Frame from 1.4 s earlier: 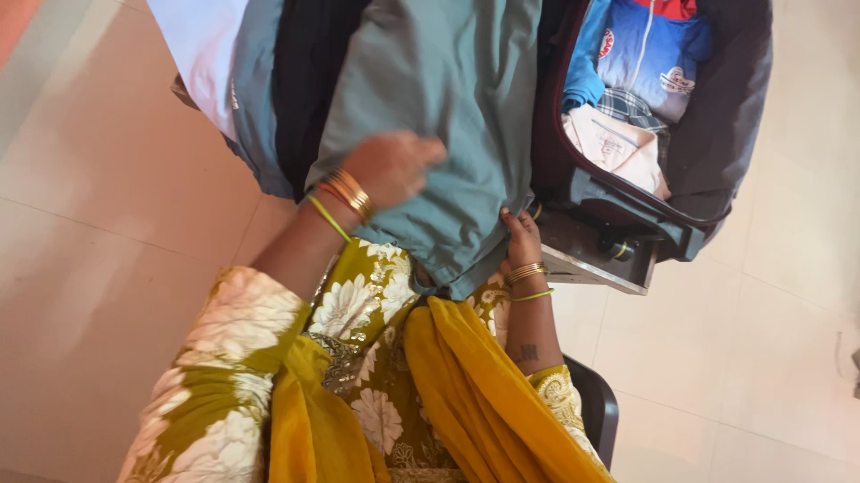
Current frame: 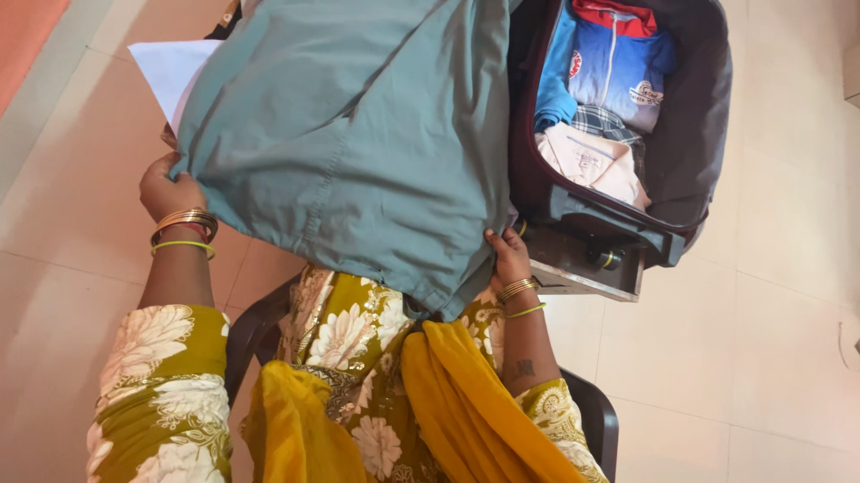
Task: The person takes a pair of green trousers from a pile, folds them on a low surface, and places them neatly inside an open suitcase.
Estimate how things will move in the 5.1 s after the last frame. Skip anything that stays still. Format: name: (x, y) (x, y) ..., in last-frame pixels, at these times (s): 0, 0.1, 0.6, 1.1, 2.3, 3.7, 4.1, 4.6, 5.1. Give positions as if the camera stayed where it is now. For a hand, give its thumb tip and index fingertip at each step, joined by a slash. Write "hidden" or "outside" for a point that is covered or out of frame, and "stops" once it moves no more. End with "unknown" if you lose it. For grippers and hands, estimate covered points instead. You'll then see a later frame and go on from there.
green trousers: (363, 134) (360, 137) (357, 134) (363, 131) (375, 122) (361, 131) (364, 132) (356, 141) (363, 146)
left hand: (181, 176)/(176, 157) (189, 172)/(174, 153) (190, 185)/(172, 171) (361, 159)/(352, 111) (369, 126)/(359, 122) (446, 240)/(438, 232) (449, 365)/(459, 357) (435, 221)/(435, 195) (421, 225)/(421, 193)
right hand: (488, 233)/(488, 226) (488, 232)/(487, 225) (478, 238)/(481, 227) (468, 251)/(468, 236) (480, 251)/(485, 246) (489, 241)/(473, 241) (487, 236)/(481, 232) (480, 261)/(477, 250) (476, 253)/(469, 246)

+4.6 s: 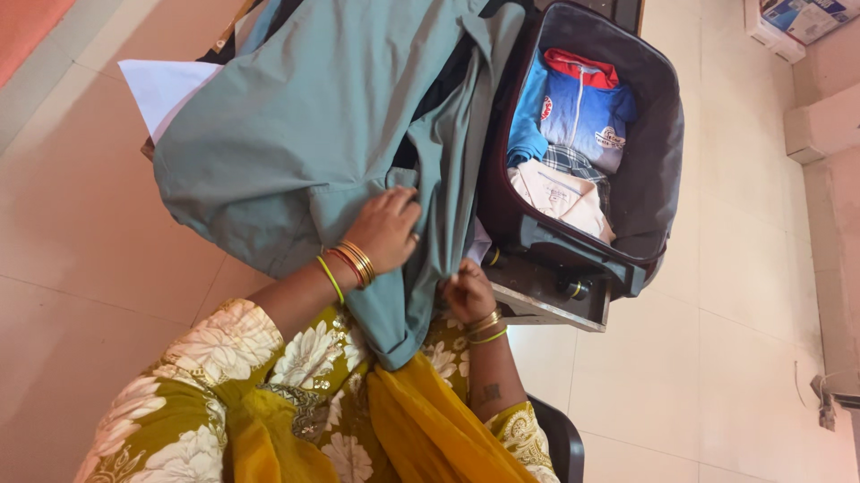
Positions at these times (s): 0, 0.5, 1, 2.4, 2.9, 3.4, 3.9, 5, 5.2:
green trousers: (343, 154) (349, 160) (348, 159) (337, 149) (332, 144) stops
left hand: (414, 236)/(415, 210) (401, 239)/(402, 208) (364, 166)/(372, 153) (362, 192)/(369, 167) (370, 192)/(369, 181) (363, 193)/(365, 185) (362, 183)/(370, 176) (359, 185)/(357, 186) (367, 187)/(377, 169)
right hand: (456, 278)/(453, 267) (452, 270)/(445, 264) (471, 267)/(484, 244) (470, 269)/(472, 254) (437, 273)/(436, 263) (436, 265)/(439, 267) (471, 264)/(474, 245) (481, 252)/(481, 245) (449, 264)/(457, 245)

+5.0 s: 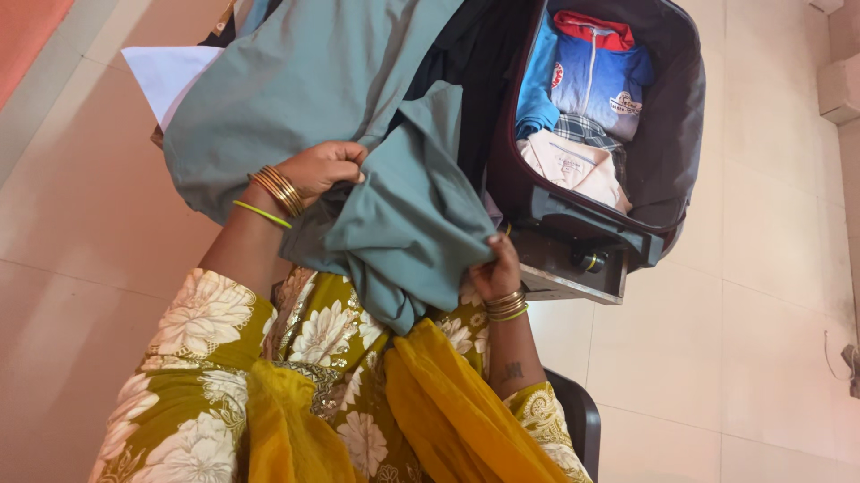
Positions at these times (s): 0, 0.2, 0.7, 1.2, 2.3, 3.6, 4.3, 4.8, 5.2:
green trousers: (329, 138) (327, 139) (323, 137) (327, 136) (327, 138) (322, 141) (325, 136) (311, 132) (309, 139)
left hand: (362, 178)/(360, 178) (371, 179)/(380, 160) (369, 175)/(374, 189) (376, 197)/(403, 182) (378, 188)/(411, 163) (392, 202)/(416, 188) (390, 190)/(403, 136) (448, 247)/(492, 186) (447, 259)/(484, 205)
right hand: (492, 239)/(492, 232) (460, 253)/(467, 233) (509, 255)/(497, 250) (470, 260)/(474, 219) (503, 242)/(499, 231) (486, 234)/(479, 221) (464, 242)/(467, 220) (487, 237)/(501, 204) (467, 245)/(472, 234)

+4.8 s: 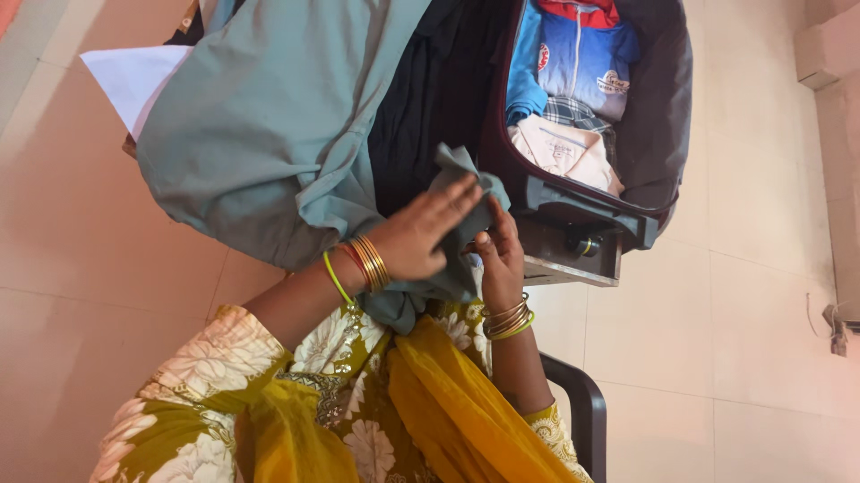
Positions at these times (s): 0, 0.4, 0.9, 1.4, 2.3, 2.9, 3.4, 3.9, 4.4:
green trousers: (289, 141) (287, 147) (310, 155) (311, 149) (358, 108) (352, 120) (357, 150) (351, 159) (346, 183)
left hand: (440, 249)/(480, 184) (439, 261)/(473, 204) (301, 134)/(292, 106) (299, 146)/(286, 128) (282, 128)/(270, 123) (287, 140)/(270, 129) (228, 146)/(184, 139) (193, 190)/(201, 199) (163, 178)/(178, 175)
right hand: (479, 235)/(491, 200) (459, 243)/(464, 231) (609, 132)/(612, 111) (510, 205)/(504, 201) (503, 63)/(505, 62) (450, 232)/(452, 203) (442, 257)/(460, 242) (437, 269)/(458, 255) (444, 293)/(448, 269)

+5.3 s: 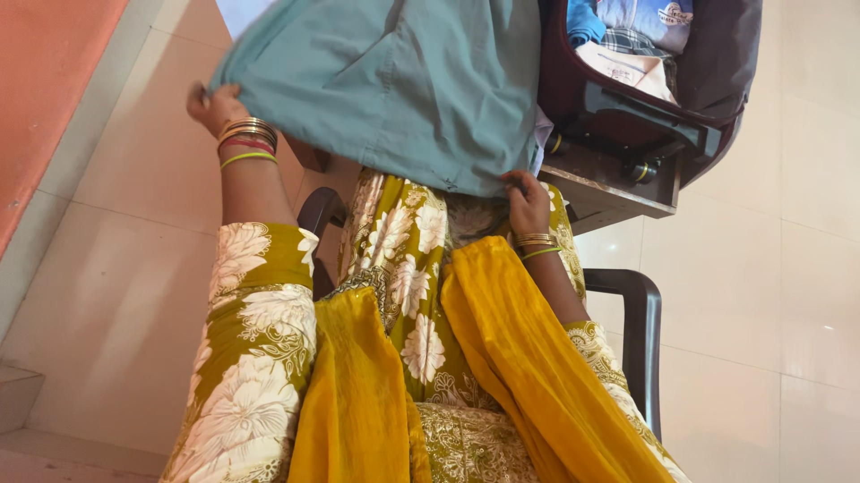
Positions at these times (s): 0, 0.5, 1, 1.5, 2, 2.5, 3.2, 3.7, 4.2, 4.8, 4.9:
green trousers: (403, 83) (402, 84) (397, 82) (407, 94) (407, 90) (398, 81) (395, 77) (393, 74) (348, 0) outside outside
left hand: (230, 87)/(202, 72) (250, 63)/(226, 32) (219, 66)/(211, 40) (244, 137)/(245, 142) (279, 116)/(282, 127) (231, 91)/(227, 91) (231, 83)/(228, 90) (245, 75)/(245, 77) (257, 49)/(245, 34) (267, 65)/(259, 33) (264, 64)/(266, 37)
right hand: (513, 186)/(517, 164) (524, 176)/(552, 153) (525, 178)/(527, 166) (498, 203)/(503, 188) (514, 188)/(511, 180) (514, 192)/(505, 173) (524, 184)/(522, 169) (527, 160)/(525, 157) (332, 35)/(331, 16) (244, 57)/outside (232, 58)/outside

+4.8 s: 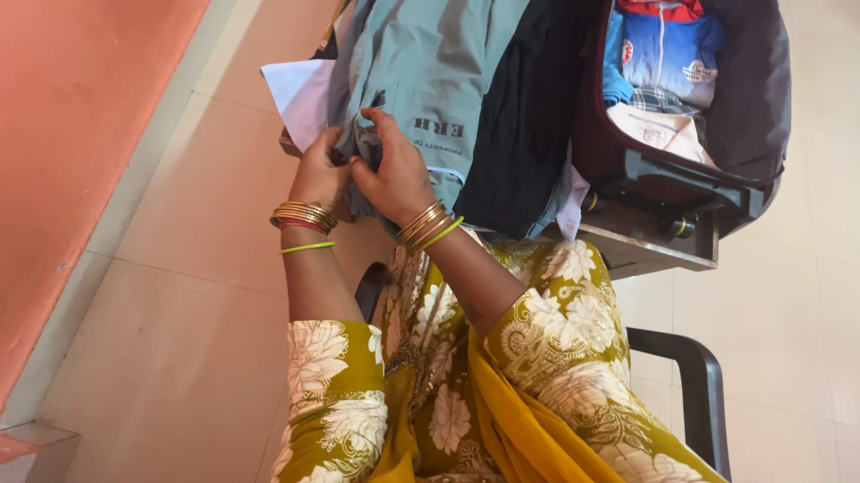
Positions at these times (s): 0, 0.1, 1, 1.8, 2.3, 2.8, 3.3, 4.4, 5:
green trousers: (430, 78) (427, 73) (416, 67) (441, 55) (459, 114) (460, 111) (451, 108) (446, 113) (450, 118)
left hand: (358, 157)/(349, 129) (357, 158)/(356, 132) (342, 125)/(334, 97) (345, 91)/(351, 55) (357, 230)/(350, 221) (362, 225)/(367, 219) (373, 137)/(360, 137) (356, 130)/(338, 128) (413, 130)/(394, 106)
right hand: (355, 161)/(365, 108) (347, 164)/(363, 108) (460, 168)/(441, 186) (534, 130)/(533, 122) (485, 253)/(483, 246) (478, 258)/(474, 257) (479, 270)/(480, 275) (485, 268)/(481, 258) (509, 225)/(502, 221)

